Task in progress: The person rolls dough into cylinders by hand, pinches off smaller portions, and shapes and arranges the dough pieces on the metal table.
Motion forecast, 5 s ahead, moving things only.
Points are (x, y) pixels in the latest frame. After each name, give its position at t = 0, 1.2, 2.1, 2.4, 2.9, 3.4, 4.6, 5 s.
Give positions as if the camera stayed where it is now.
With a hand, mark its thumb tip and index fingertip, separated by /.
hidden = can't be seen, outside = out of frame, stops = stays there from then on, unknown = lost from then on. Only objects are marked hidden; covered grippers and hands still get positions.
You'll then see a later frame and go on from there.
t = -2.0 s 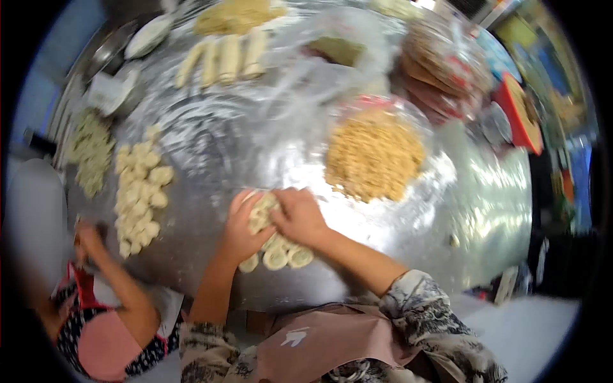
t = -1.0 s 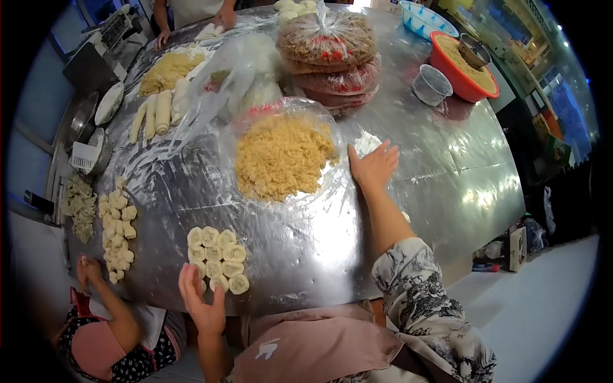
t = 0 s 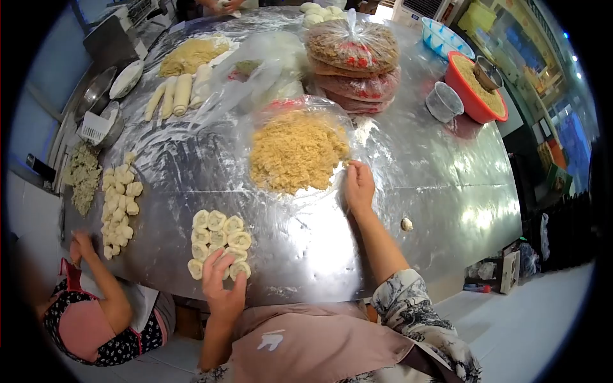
small white dough ball: (406, 224) (406, 224) (278, 228) (257, 223) (221, 213) hidden (245, 189) (205, 218)
left hand: (241, 274)/(231, 258) (300, 182)/(269, 158) (245, 278)/(233, 264) (228, 281)/(214, 269) (262, 259)/(251, 244) (236, 211)/(237, 199) (249, 194)/(245, 185) (221, 213)/(218, 210)
right hand: (353, 167)/(351, 164) (327, 170)/(341, 158) (279, 230)/(281, 218) (240, 197)/(240, 183) (279, 184)/(274, 206) (294, 205)/(299, 207) (309, 229)/(308, 214) (297, 221)/(297, 205)

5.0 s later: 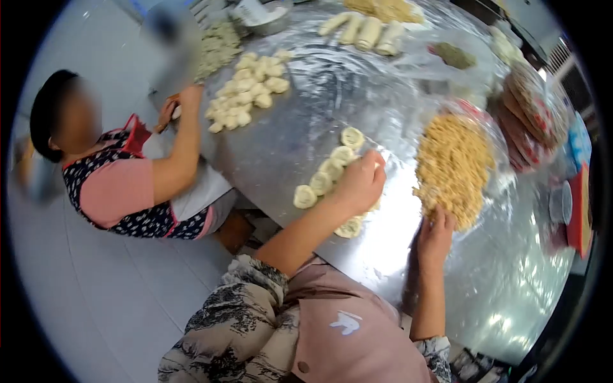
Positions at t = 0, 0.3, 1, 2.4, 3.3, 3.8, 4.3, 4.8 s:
small white dough ball: (377, 166) hidden hidden (373, 201) (378, 233) (385, 240) (378, 238) (341, 218)
left hand: (381, 168)/(378, 163) (292, 167)/(290, 181) (215, 130)/(209, 129) (369, 213)/(368, 190) (373, 235)/(376, 222) (378, 247)/(383, 240) (375, 238)/(384, 223) (357, 220)/(361, 210)
right hand: (428, 219)/(438, 206) (429, 220)/(434, 210) (429, 224)/(434, 213) (383, 197)/(371, 192) (375, 231)/(379, 221) (376, 232)/(383, 227) (394, 223)/(385, 220) (357, 216)/(351, 206)

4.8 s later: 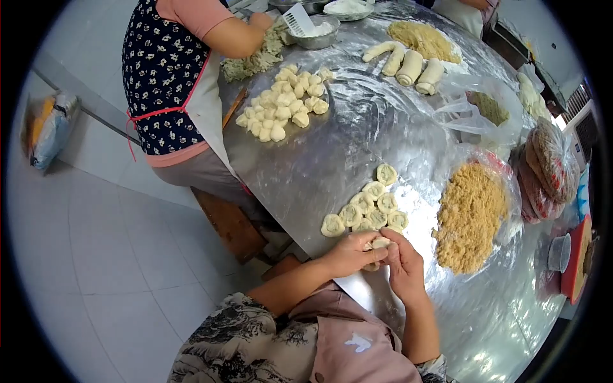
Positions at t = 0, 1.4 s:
small white dough ball: (380, 244) (288, 129)
left hand: (385, 251)/(389, 242) (291, 132)/(281, 123)
right hand: (389, 246)/(383, 236) (418, 261)/(421, 258)

